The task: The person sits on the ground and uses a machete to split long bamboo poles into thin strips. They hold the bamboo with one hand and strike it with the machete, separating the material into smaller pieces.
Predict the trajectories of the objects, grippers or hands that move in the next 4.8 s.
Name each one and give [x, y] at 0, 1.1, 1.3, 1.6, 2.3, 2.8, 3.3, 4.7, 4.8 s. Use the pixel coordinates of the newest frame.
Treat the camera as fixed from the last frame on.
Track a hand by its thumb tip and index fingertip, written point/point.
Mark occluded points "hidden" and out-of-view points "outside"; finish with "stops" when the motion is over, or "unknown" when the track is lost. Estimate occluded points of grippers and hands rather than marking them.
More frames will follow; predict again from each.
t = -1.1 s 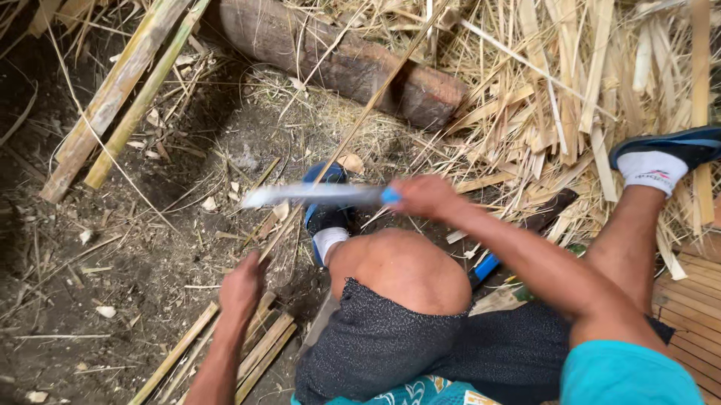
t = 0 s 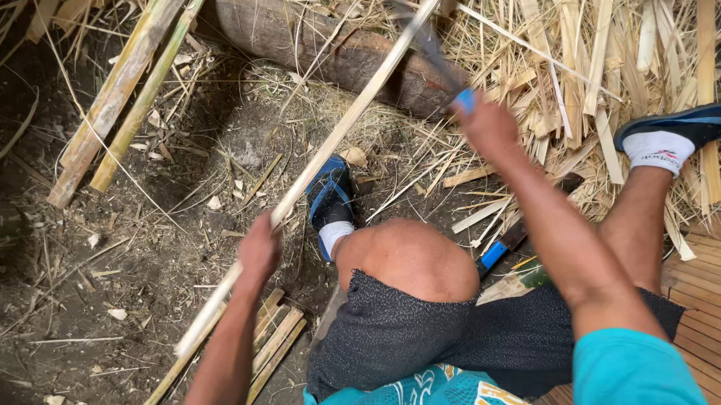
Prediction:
machete with blue handle: [437, 62] [359, 134] [354, 145] [377, 114] [430, 69] [350, 135] [399, 90] [380, 111] [330, 178]
long thin bamboo strip: [315, 166] [348, 127] [352, 131] [345, 134] [345, 114] [352, 120] [336, 147] [348, 137] [349, 140]
left hand: [280, 228]/[268, 214] [300, 213]/[300, 221] [310, 207]/[309, 211] [294, 227]/[292, 226] [325, 139]/[317, 132] [334, 155]/[335, 156] [286, 236]/[289, 235] [299, 219]/[292, 223] [306, 213]/[302, 219]
right hand: [454, 110]/[474, 107] [396, 167]/[417, 156] [403, 165]/[416, 158] [408, 149]/[428, 144] [439, 111]/[449, 127] [402, 154]/[422, 152] [438, 133]/[459, 132] [408, 156]/[429, 144] [388, 190]/[403, 175]

